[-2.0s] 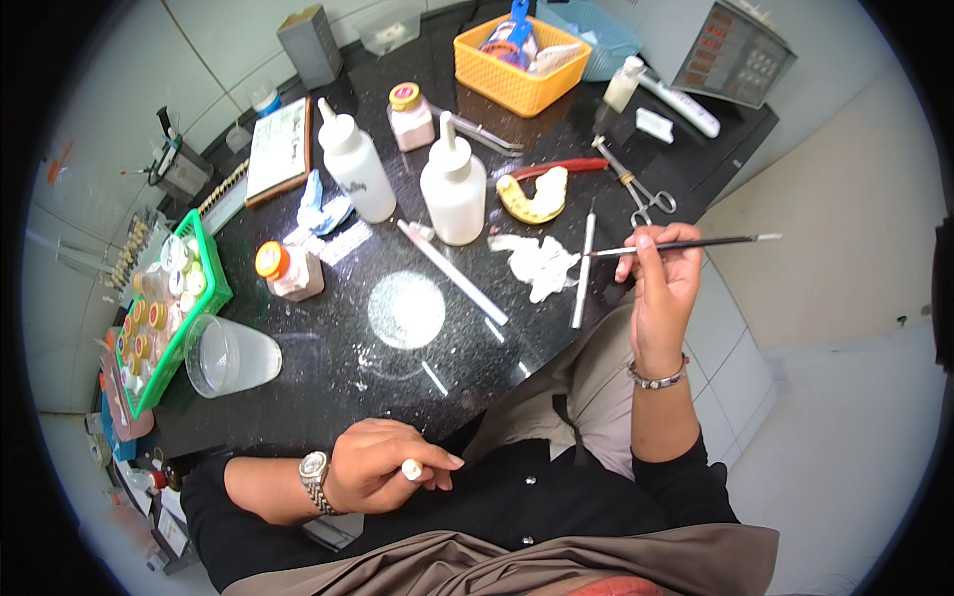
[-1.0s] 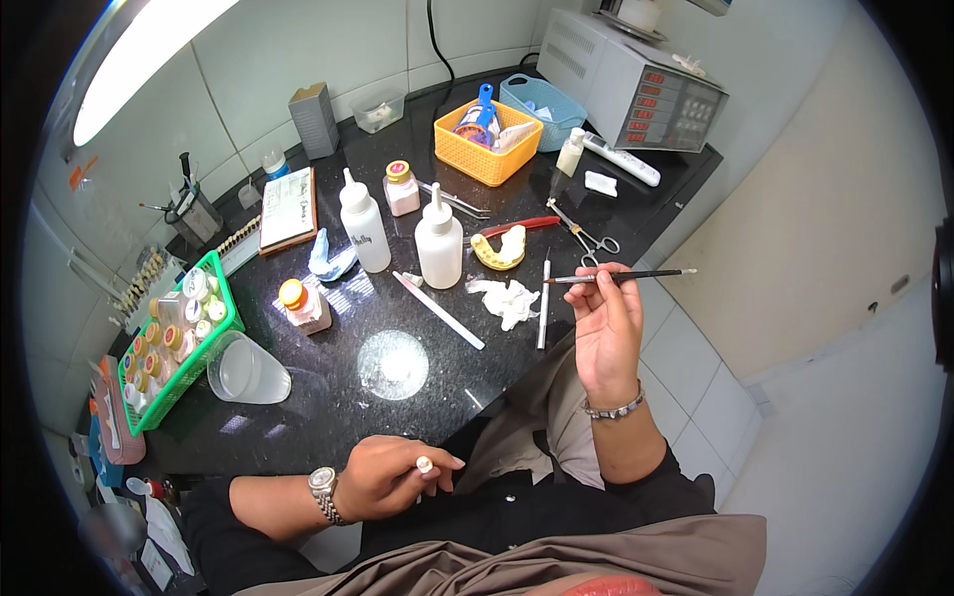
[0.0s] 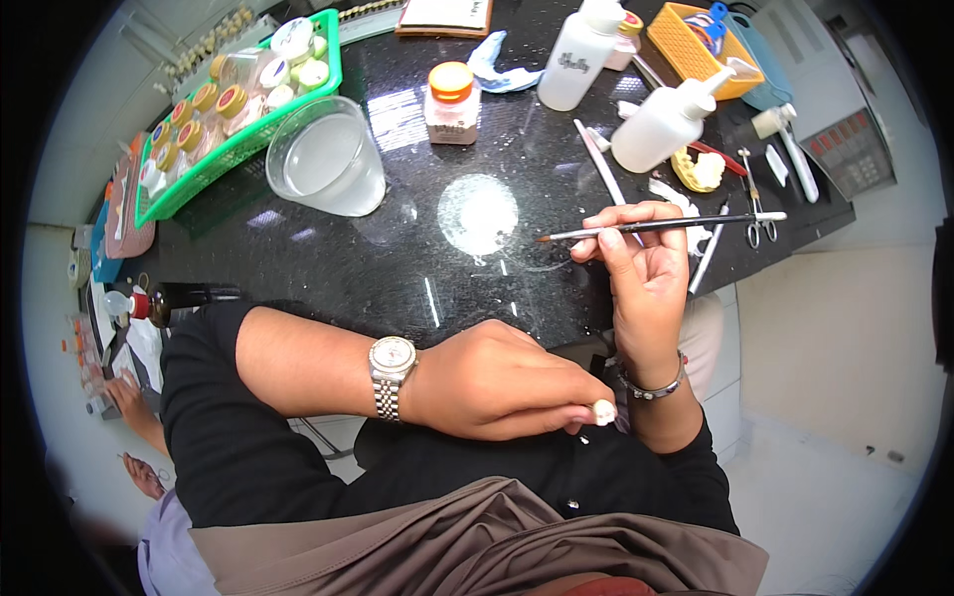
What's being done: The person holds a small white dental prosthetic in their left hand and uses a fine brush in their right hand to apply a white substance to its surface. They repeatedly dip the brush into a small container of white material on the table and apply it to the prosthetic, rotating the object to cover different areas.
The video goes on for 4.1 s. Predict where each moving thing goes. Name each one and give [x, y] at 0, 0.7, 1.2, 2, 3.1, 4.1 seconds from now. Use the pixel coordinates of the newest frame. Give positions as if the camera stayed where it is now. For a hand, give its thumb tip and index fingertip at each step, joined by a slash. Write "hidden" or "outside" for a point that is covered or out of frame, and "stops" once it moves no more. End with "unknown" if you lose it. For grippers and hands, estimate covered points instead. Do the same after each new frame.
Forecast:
fine black-handled brush: [663, 225] [632, 211] [630, 213] [705, 236] hidden hidden
small white dental crown on holder: [604, 411] [630, 412] [597, 392] [544, 360] hidden [524, 345]
right hand: [609, 236]/[626, 212] [556, 232]/[578, 207] [553, 234]/[574, 206] [642, 235]/[665, 221] unknown

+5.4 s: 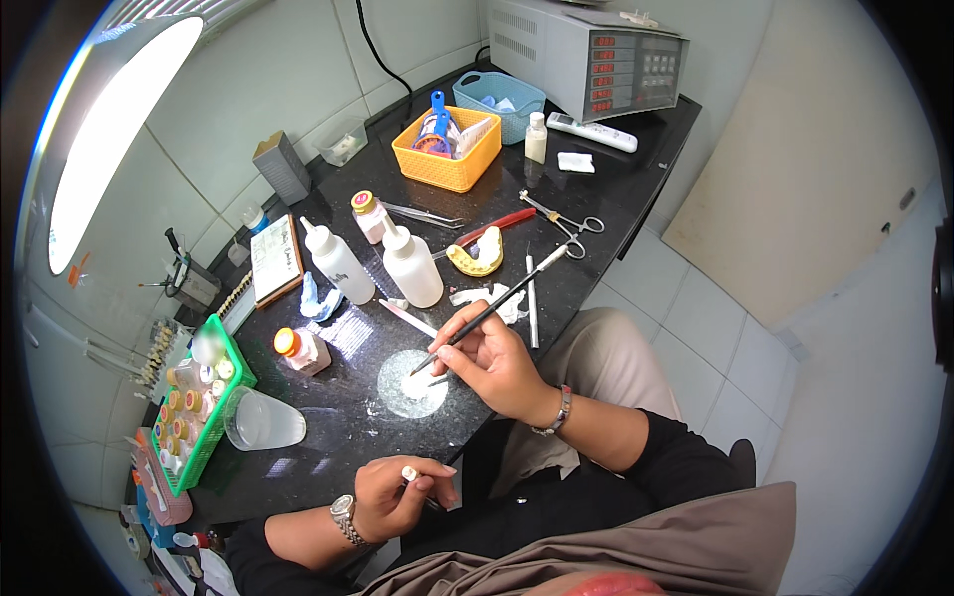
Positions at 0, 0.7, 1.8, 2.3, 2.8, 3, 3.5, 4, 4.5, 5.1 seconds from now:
fine black-handled brush: [490, 308] [491, 312] [491, 310] [491, 311] [490, 310] [491, 309] [494, 314] [494, 307] [519, 381] [498, 410]
small white dental crown on holder: [408, 474] [408, 474] [408, 473] [411, 475] [412, 474] [415, 474] [453, 458] [454, 449] [452, 454] [452, 458]
left hand: [430, 474]/[448, 474] [428, 474]/[448, 474] [428, 474]/[449, 474] [433, 476]/[451, 474] [432, 475]/[450, 473] [437, 477]/[454, 475] [450, 474]/[468, 463] [447, 474]/[463, 459] [447, 475]/[460, 458] [438, 470]/[463, 461]
right hand: [445, 355]/[448, 337] [444, 357]/[448, 340] [442, 354]/[448, 337] [444, 355]/[449, 337] [444, 356]/[449, 339] [445, 355]/[450, 337] [460, 345]/[467, 325] [475, 325]/[482, 301] [501, 397]/[533, 304] [485, 434]/[519, 321]

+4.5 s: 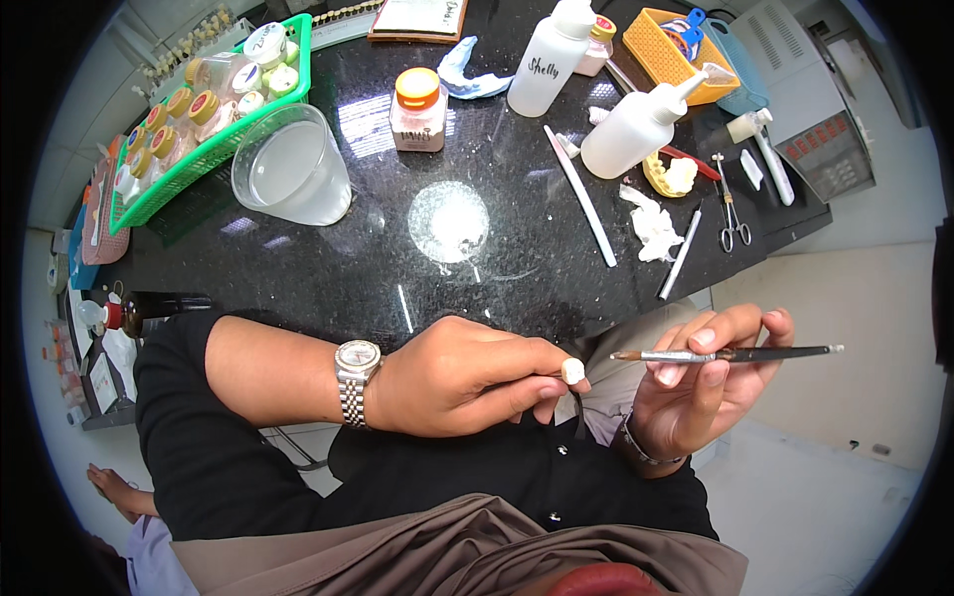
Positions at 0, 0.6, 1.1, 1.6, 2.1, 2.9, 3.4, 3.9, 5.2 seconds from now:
fine black-handled brush: [730, 355] [718, 378] [712, 383] stops
right hand: [719, 363]/[783, 298] [694, 396]/[791, 313] [689, 399]/[793, 321] [684, 397]/[799, 327] [687, 400]/[795, 326] [684, 397]/[793, 327] [677, 399]/[794, 332] [681, 401]/[797, 338] [686, 407]/[789, 332]

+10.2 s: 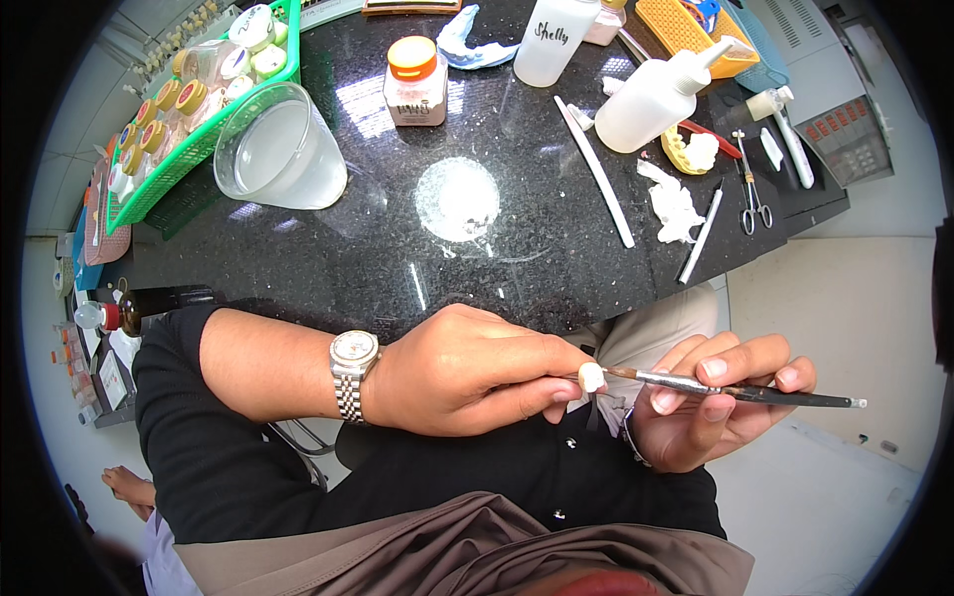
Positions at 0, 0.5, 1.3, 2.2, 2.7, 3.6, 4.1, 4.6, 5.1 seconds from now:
fine black-handled brush: [738, 392] [736, 394] [643, 241] [649, 217] [625, 187] [620, 193] [616, 195] [611, 191] [613, 199]
small white dental crown on holder: [590, 377] [590, 378] [595, 419] [606, 405] [609, 413] [611, 410] [612, 415] stops
left hand: [566, 390]/[585, 382] [567, 389]/[586, 382] [560, 425]/[596, 411] [568, 423]/[604, 405] [570, 432]/[606, 410] stops
right hand: [714, 408]/[801, 361] [712, 409]/[804, 359] [568, 247]/[595, 224] [588, 214]/[614, 186] [555, 206]/[592, 172] [551, 215]/[585, 180] stops

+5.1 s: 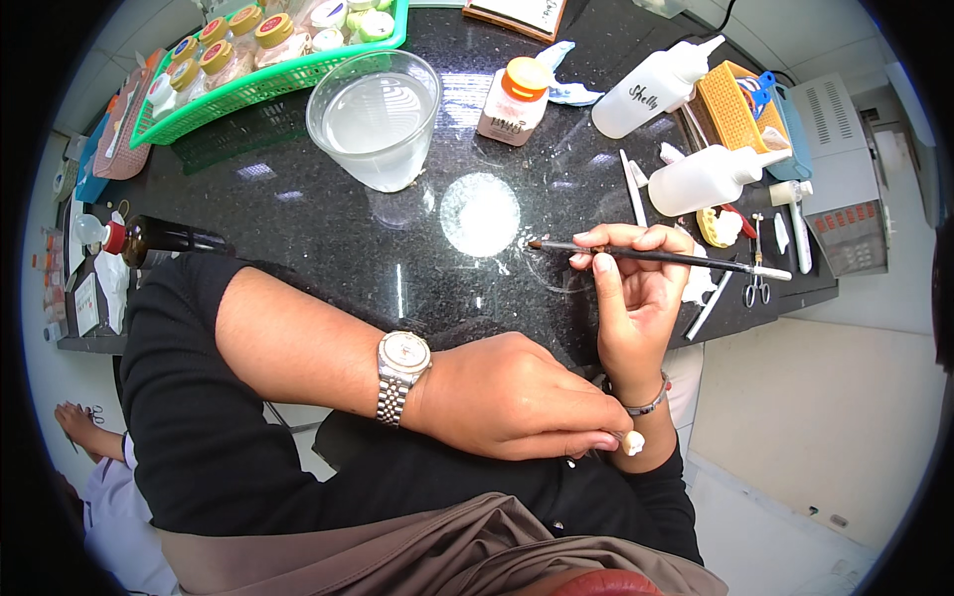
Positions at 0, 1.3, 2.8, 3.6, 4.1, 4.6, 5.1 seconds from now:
fine black-handled brush: [660, 256] [672, 263] [737, 462] stops
small white dental crown on holder: [632, 443] [630, 434] [608, 417] stops
left hand: [598, 450]/[626, 435] [593, 440]/[626, 430] [594, 415]/[615, 419] stops
right hand: [599, 258]/[638, 238] [637, 268]/[677, 241] [714, 480]/[807, 439] [714, 476]/[803, 443] [714, 474]/[811, 450] [711, 475]/[808, 451] [719, 477]/[806, 453]

